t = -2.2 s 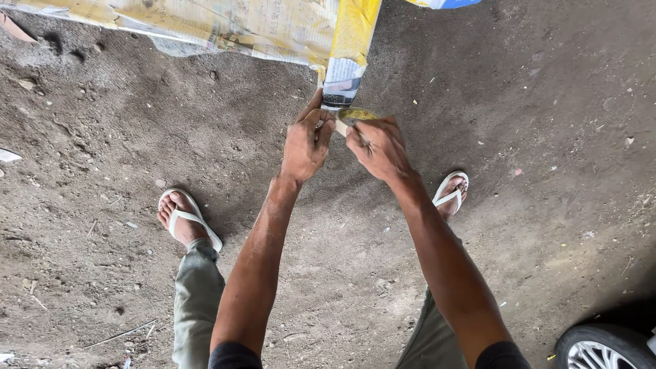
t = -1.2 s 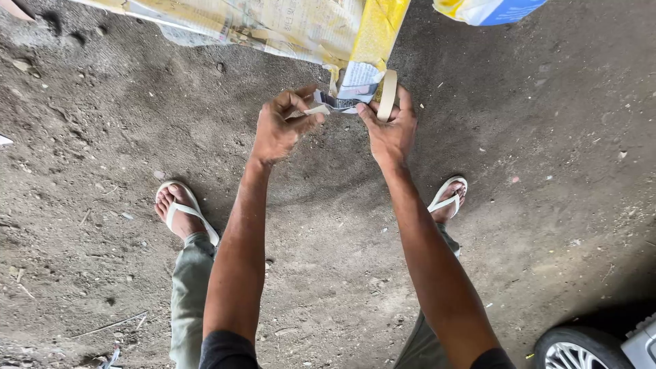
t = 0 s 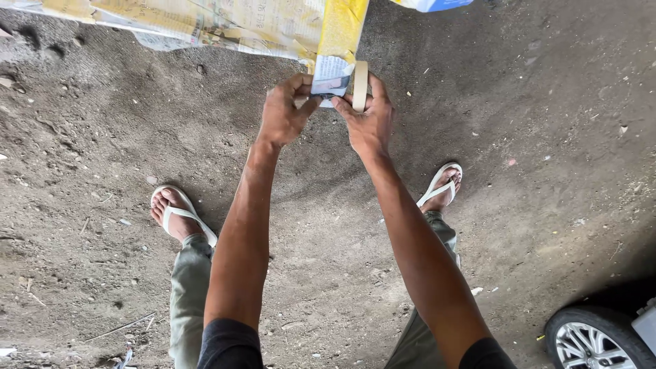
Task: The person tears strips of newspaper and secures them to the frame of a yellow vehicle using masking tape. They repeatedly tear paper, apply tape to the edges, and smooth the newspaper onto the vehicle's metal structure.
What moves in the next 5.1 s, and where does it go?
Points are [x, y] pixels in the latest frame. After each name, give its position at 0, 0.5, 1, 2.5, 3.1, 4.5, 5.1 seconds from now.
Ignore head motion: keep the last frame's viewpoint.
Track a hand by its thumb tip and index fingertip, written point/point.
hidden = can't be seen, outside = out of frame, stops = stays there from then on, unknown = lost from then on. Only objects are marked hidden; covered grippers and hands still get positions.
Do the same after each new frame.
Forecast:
masking tape roll: [360, 86] [442, 177] outside hidden hidden hidden hidden
left hand: [322, 103]/[321, 84] [319, 188]/[308, 165] outside unknown
right hand: [333, 99]/[360, 71] [418, 196]/[445, 160] outside/[551, 361] outside unknown

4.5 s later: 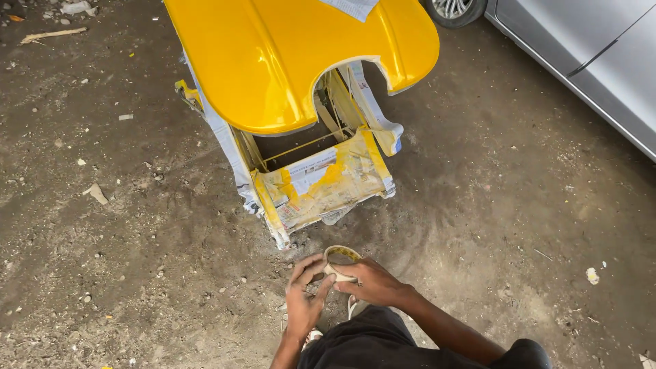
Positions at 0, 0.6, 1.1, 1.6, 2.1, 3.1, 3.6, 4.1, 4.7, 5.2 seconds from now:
masking tape roll: [342, 263] [331, 262] [319, 263] [393, 69] [386, 39] [352, 267] [349, 280] [346, 283] [351, 278] [311, 279]
newspaper sheet: [351, 7] [351, 7] [351, 7] [351, 7] [318, 4] [262, 275] [256, 291] [239, 274] [248, 282] [214, 294]
small piece of masking tape: hidden hidden hidden [243, 232] [218, 225] [185, 238] [181, 261] [148, 257] [168, 274] [197, 280]
left hand: [333, 277]/[327, 258] [317, 281]/[315, 275] [300, 276]/[299, 275] [236, 240]/[243, 238] [219, 232]/[218, 231] [193, 268]/[185, 239] [188, 276]/[180, 263] [169, 278]/[143, 262] [173, 288]/[165, 273] [200, 308]/[191, 278]
right hand: [337, 287]/[331, 273] [323, 286]/[319, 272] [306, 269]/[307, 266] [371, 67]/[372, 63] [353, 40]/[357, 33] [320, 272]/[323, 260] [318, 289]/[322, 277] [314, 286]/[319, 273] [317, 284]/[324, 269] [275, 291]/[274, 285]

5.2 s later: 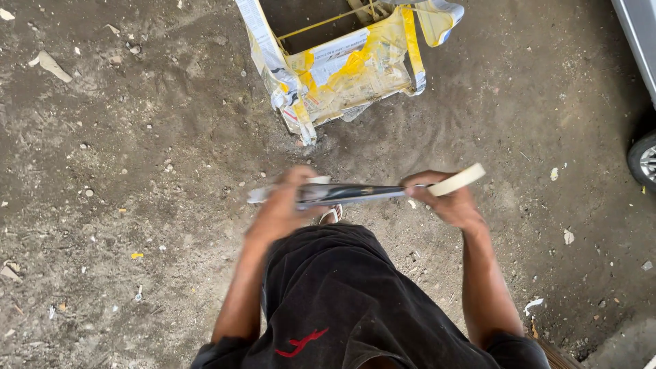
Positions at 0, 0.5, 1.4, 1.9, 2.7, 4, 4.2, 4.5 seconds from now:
masking tape roll: [456, 180] [464, 177] [456, 174] [401, 186] [405, 187] [495, 169] [431, 175] [405, 179]
newspaper sheet: [333, 194] [343, 204] [313, 216] [341, 203] [351, 191] [398, 184] [361, 184] [348, 207]
small piece of masking tape: [319, 180] [325, 190] [310, 195] [357, 190] [360, 197] [293, 189] [326, 192] [331, 201]
left hand: [326, 208]/[313, 178] [325, 200]/[319, 183] [308, 205]/[308, 187] [344, 199]/[348, 180] [359, 202]/[358, 188] [302, 195]/[291, 182] [332, 197]/[324, 186] [333, 203]/[330, 189]
right hand: [407, 191]/[404, 185] [409, 182]/[413, 167] [411, 176]/[411, 175] [360, 204]/[358, 198] [367, 206]/[367, 197] [428, 179]/[429, 172] [382, 195]/[383, 189] [359, 200]/[359, 193]

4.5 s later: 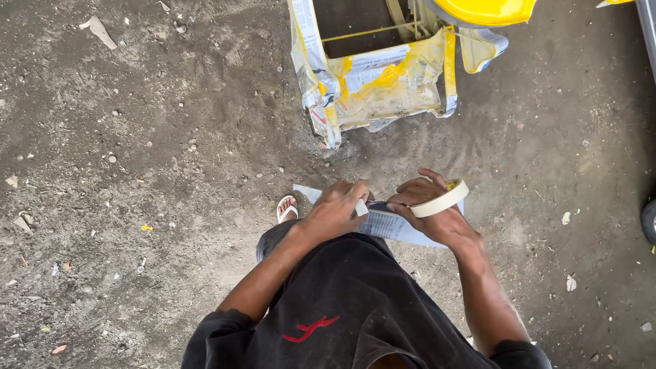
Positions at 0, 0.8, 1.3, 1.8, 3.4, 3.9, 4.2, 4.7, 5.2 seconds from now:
masking tape roll: [440, 199] [458, 208] [410, 181] [427, 181] [566, 200] [529, 84] [529, 75] [595, 55] [574, 17]
newspaper sheet: [384, 217] [372, 191] [360, 194] [377, 195] [327, 139] outside outside outside outside
narrow newspaper strip: hidden hidden hidden hidden [519, 168] [479, 112] [483, 101] [539, 73] [527, 24]
small piece of masking tape: [361, 208] [315, 170] [348, 194] [342, 182] [253, 113] [305, 84] [336, 67] [388, 38] [308, 103]
left hand: [363, 211]/[362, 196] [342, 178]/[318, 169] [350, 204]/[353, 189] [366, 190]/[346, 177] [277, 124]/[258, 113] outside unknown
right hand: [390, 212]/[391, 205] [413, 224]/[413, 220] [387, 211]/[377, 154] [387, 191]/[388, 186] [566, 166]/[567, 161] [492, 92]/[485, 88] [494, 79]/[486, 78] [544, 57]/[548, 39] [520, 29]/[530, 2]

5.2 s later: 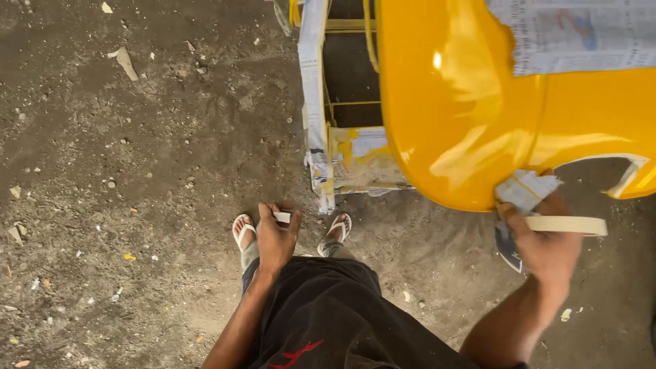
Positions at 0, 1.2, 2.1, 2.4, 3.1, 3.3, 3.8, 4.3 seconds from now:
masking tape roll: [565, 225] outside outside outside [227, 4] [241, 15] [232, 42] [355, 47]
narrow newspaper strip: [516, 210] outside outside outside outside outside outside outside
small piece of masking tape: [282, 217] outside outside outside outside outside outside outside
left hand: [299, 213]/[281, 213] outside outside outside outside outside outside outside
right hand: [507, 212]/[522, 189] [165, 5]/[178, 5] outside outside outside outside/[231, 3] [207, 17]/[220, 24] [376, 39]/[396, 45]

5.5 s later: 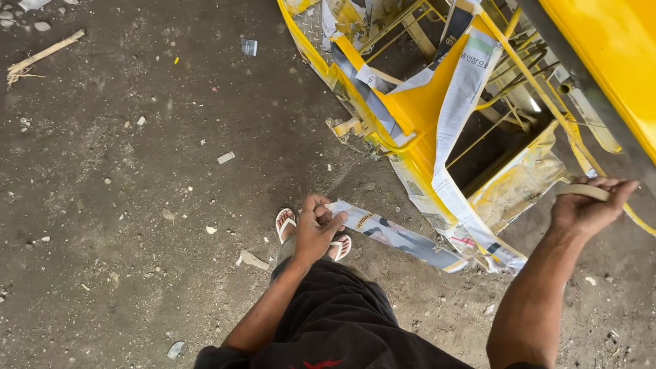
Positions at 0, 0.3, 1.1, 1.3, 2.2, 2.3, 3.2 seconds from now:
masking tape roll: [583, 193] [520, 206] [448, 241] [441, 243] [451, 259] [445, 264] [458, 296]
narrow newspaper strip: [397, 237] [401, 246] [414, 250] [408, 249] [388, 222] [390, 222] [412, 238]
small piece of masking tape: [332, 207] [342, 210] [371, 199] [365, 198] [352, 176] [360, 171] [397, 184]
left hand: [344, 214]/[331, 206] [354, 220]/[341, 206] [380, 216]/[368, 198] [375, 215]/[362, 196] [362, 192]/[348, 174] [367, 189]/[355, 170] [402, 201]/[393, 183]
right hand: [641, 187]/[615, 192] [494, 192]/[489, 181] [406, 261]/[410, 254] [399, 263]/[403, 254] [407, 264]/[409, 260] [404, 266]/[406, 263] [418, 282]/[424, 272]

